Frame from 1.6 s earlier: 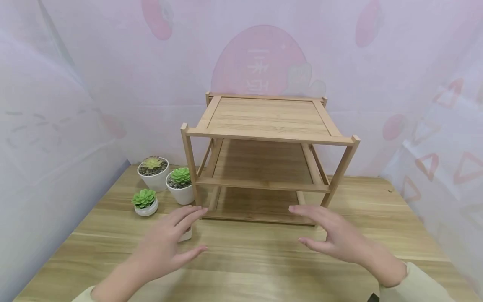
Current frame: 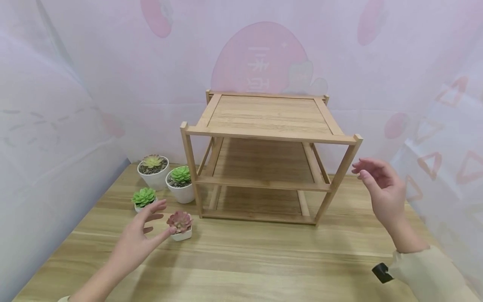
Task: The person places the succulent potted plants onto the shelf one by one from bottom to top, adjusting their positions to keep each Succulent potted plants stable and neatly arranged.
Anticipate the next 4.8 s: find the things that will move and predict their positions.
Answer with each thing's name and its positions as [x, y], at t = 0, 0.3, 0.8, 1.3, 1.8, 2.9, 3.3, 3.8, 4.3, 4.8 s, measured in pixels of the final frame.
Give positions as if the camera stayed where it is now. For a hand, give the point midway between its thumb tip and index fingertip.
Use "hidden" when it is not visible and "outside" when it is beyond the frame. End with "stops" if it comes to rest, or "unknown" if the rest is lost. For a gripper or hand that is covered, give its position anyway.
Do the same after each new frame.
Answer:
red succulent in square white pot: [180, 226] [180, 226] [180, 226] [180, 226] [181, 225] [181, 224] [180, 223] [184, 221] [190, 218] [203, 218]
left hand: [166, 212] [166, 212] [165, 220] [167, 223] [170, 224] [173, 227] [173, 225] [175, 223] [181, 219] [194, 219]
right hand: [353, 166] [350, 159] [343, 156] [340, 156] stops

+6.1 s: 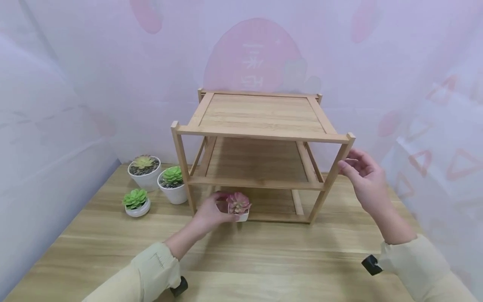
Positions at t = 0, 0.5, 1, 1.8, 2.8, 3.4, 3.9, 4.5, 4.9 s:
red succulent in square white pot: [239, 206] [248, 203] [258, 199] [280, 198] [290, 199] stops
left hand: [229, 206] [239, 202] [251, 200] [269, 197] [282, 200] [280, 198] [280, 197] [278, 199] [275, 197]

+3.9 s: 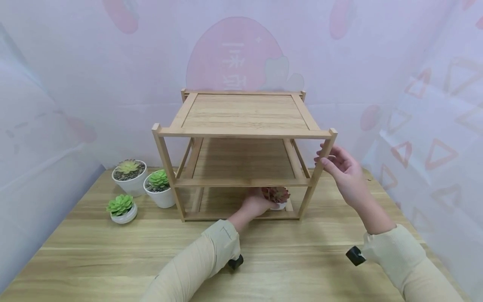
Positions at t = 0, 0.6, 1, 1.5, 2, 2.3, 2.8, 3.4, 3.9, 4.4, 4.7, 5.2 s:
left hand: [269, 195] [267, 197] [264, 195] [257, 194] [250, 196] [244, 200] [233, 207] [214, 215] [190, 219] [166, 215] [152, 211] [130, 206]

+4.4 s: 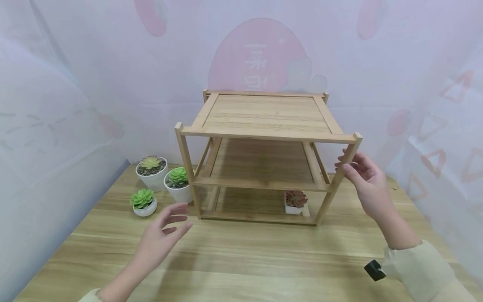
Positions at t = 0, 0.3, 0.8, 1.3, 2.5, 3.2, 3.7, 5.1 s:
left hand: [184, 212] [170, 206] [151, 201] [131, 197] [130, 204] [135, 204] [137, 205] [138, 204]

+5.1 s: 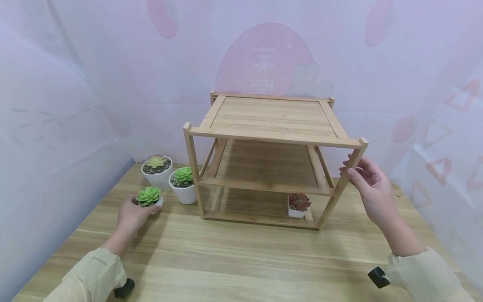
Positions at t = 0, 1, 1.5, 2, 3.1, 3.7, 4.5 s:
green succulent in small round white bowl: [149, 200] [151, 201] [161, 202] [165, 203] [181, 212] [189, 214] [210, 214]
left hand: [143, 202] [145, 203] [153, 204] [159, 206] [175, 215] [182, 216] [202, 216]

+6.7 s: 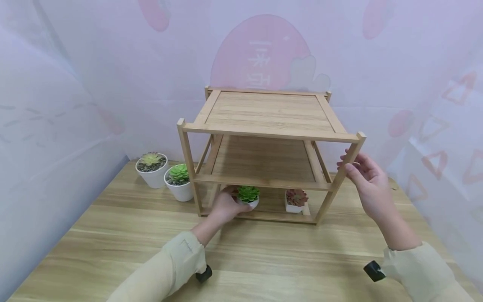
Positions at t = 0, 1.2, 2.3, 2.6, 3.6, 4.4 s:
green succulent in small round white bowl: [248, 196] [259, 197] stops
left hand: [240, 196] [250, 198] [253, 198] [253, 198] [243, 193] [235, 194]

